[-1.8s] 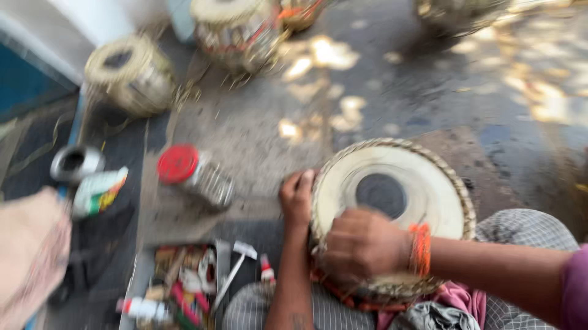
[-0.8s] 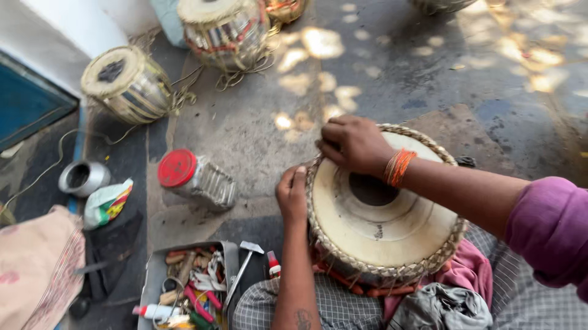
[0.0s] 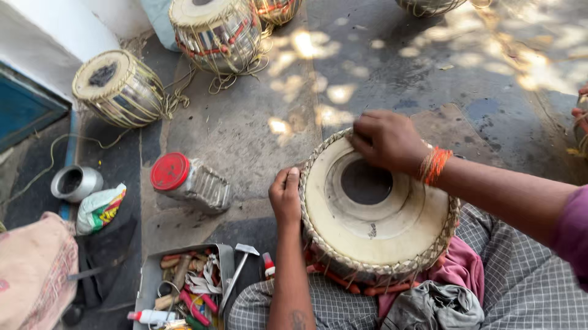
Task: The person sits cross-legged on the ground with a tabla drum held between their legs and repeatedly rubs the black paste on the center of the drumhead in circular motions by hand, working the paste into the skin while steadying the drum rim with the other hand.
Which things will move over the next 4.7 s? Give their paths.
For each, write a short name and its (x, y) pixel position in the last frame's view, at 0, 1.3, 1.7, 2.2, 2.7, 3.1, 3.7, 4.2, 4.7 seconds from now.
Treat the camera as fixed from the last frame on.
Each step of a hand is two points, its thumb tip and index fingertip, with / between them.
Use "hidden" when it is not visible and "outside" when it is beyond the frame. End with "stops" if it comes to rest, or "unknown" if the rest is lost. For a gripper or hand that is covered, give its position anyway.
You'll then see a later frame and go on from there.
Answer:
tabla drum with cream head, braided rim and orange cord: (379, 207) (376, 206) (384, 207) (392, 203) (380, 202) (367, 202) (361, 205) stops
left hand: (295, 169)/(301, 170) (311, 174)/(305, 162) (319, 160)/(320, 150) (312, 160)/(320, 154) (311, 169)/(309, 156) (356, 185)/(349, 172) (339, 137)/(339, 138) (355, 131)/(353, 136) (356, 139)/(348, 147)
right hand: (355, 161)/(366, 159) (337, 208)/(347, 199) (341, 172)/(338, 164) (341, 223)/(332, 213) (329, 208)/(329, 192) (364, 163)/(366, 127) (395, 154)/(383, 137) (399, 159)/(384, 143) (399, 156)/(383, 137)

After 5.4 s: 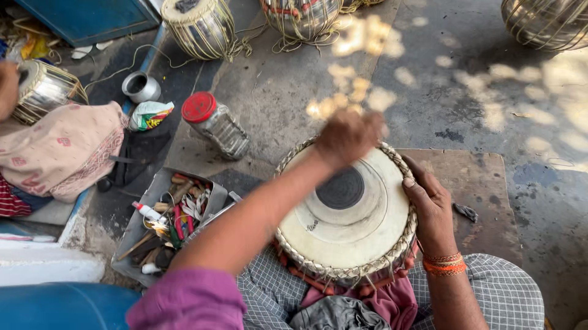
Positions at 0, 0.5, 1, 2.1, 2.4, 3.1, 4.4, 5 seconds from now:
tabla drum with cream head, braided rim and orange cord: (346, 215) (342, 209) (343, 210) (353, 206) (352, 210) (346, 209) (341, 204) (346, 202)
left hand: (390, 146)/(384, 139) (390, 145)/(380, 144) (389, 167)/(386, 162) (358, 179)/(357, 174) (352, 185)/(352, 180) (346, 180)/(347, 175) (341, 169)/(333, 162) (345, 154)/(341, 136)
right hand: (406, 181)/(402, 158) (409, 181)/(404, 158) (405, 179)/(401, 156) (390, 152)/(378, 136) (390, 149)/(379, 135) (389, 154)/(378, 141) (393, 154)/(386, 139) (405, 168)/(402, 149)

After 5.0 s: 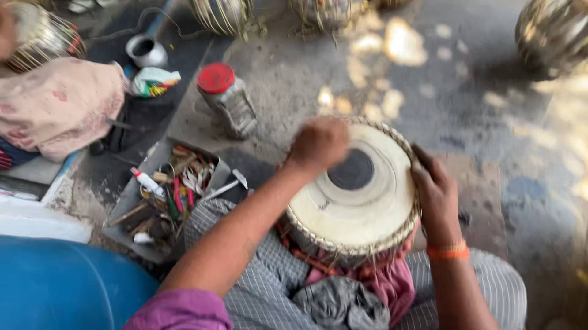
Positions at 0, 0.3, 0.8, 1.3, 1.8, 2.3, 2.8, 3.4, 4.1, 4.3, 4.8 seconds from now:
tabla drum with cream head, braided rim and orange cord: (351, 192) (352, 197) (361, 196) (367, 211) (370, 214) (372, 220) (372, 209) (370, 216) stops
small black polishing stone: hidden hidden (397, 170) hidden hidden hidden hidden hidden (380, 150) (377, 150) (370, 150)
left hand: (355, 146)/(353, 129) (386, 168)/(392, 145) (356, 139)/(356, 118) (350, 147)/(358, 130) (351, 148)/(360, 134) (340, 142)/(334, 138) (347, 142)/(353, 130) (352, 144)/(358, 133) (351, 143)/(358, 133) (353, 143)/(359, 132) (347, 141)/(348, 134)
right hand: (413, 166)/(412, 148) (419, 172)/(424, 152) (374, 171)/(392, 174) (337, 216)/(345, 213) (332, 224)/(341, 220) (357, 171)/(366, 171) (321, 241)/(330, 235) (358, 201)/(368, 200) (361, 171)/(373, 172) (330, 247)/(341, 242) (344, 194)/(356, 191)

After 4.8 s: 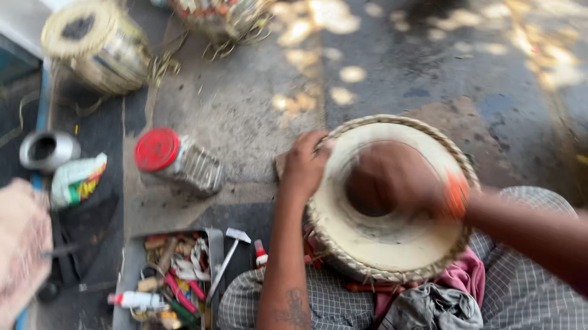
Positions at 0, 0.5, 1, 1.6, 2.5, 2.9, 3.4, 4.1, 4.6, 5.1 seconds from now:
tabla drum with cream head, braided rim and orange cord: (391, 202) (385, 207) (401, 197) (406, 182) (387, 184) (395, 190) (398, 200) (392, 199) (392, 200) (396, 201)
left hand: (330, 142)/(324, 134) (330, 147)/(331, 128) (339, 140)/(340, 125) (356, 130)/(354, 110) (354, 129)/(353, 109) (349, 136)/(347, 116) (329, 147)/(329, 130) (326, 142)/(325, 130) (329, 153)/(308, 137) (334, 144)/(329, 130)
right hand: (357, 197)/(366, 188) (346, 176)/(356, 167) (365, 201)/(365, 185) (362, 187)/(363, 170) (343, 174)/(342, 155) (354, 176)/(354, 155) (353, 190)/(361, 183) (351, 168)/(357, 159) (361, 209)/(365, 198) (382, 251)/(383, 241)

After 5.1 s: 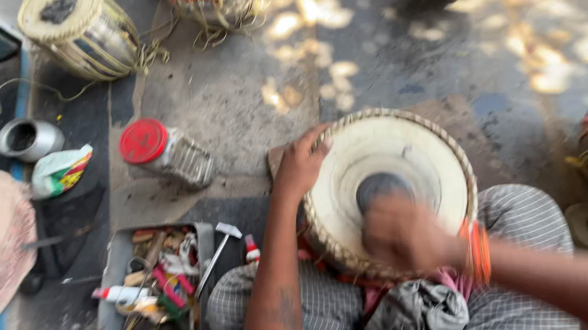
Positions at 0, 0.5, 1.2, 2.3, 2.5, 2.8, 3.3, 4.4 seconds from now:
tabla drum with cream head, braided rim and orange cord: (388, 198) (376, 188) (378, 194) (372, 199) (370, 203) (379, 200) (372, 204) (373, 196)
small black polishing stone: hidden (387, 130) hidden hidden hidden (388, 130) hidden (342, 126)
left hand: (328, 140)/(323, 125) (307, 148)/(297, 140) (319, 151)/(301, 141) (321, 149)/(312, 125) (321, 152)/(312, 129) (324, 148)/(316, 129) (316, 148)/(311, 132) (319, 145)/(317, 126)
right hand: (372, 248)/(374, 238) (364, 168)/(376, 163) (362, 183)/(369, 173) (356, 220)/(365, 215) (367, 175)/(375, 166) (377, 168)/(385, 161) (354, 192)/(358, 181) (331, 153)/(340, 144)

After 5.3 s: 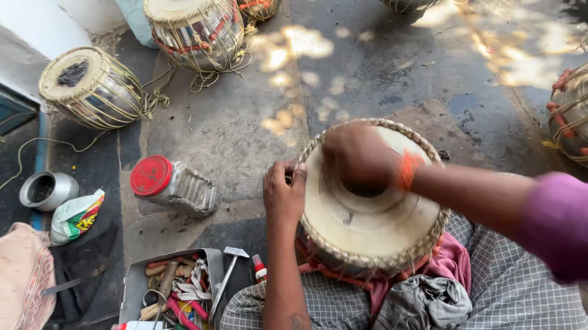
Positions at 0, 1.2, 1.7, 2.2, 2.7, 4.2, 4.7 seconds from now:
left hand: (303, 164)/(293, 165) (297, 157)/(308, 148) (297, 160)/(305, 152) (297, 160)/(307, 153) (295, 161)/(303, 154) (291, 165)/(298, 159) (293, 166)/(297, 160)
right hand: (324, 190)/(334, 185) (314, 169)/(317, 162) (324, 197)/(322, 190) (330, 236)/(328, 224) (323, 214)/(319, 205) (318, 191)/(328, 186) (349, 237)/(358, 223)

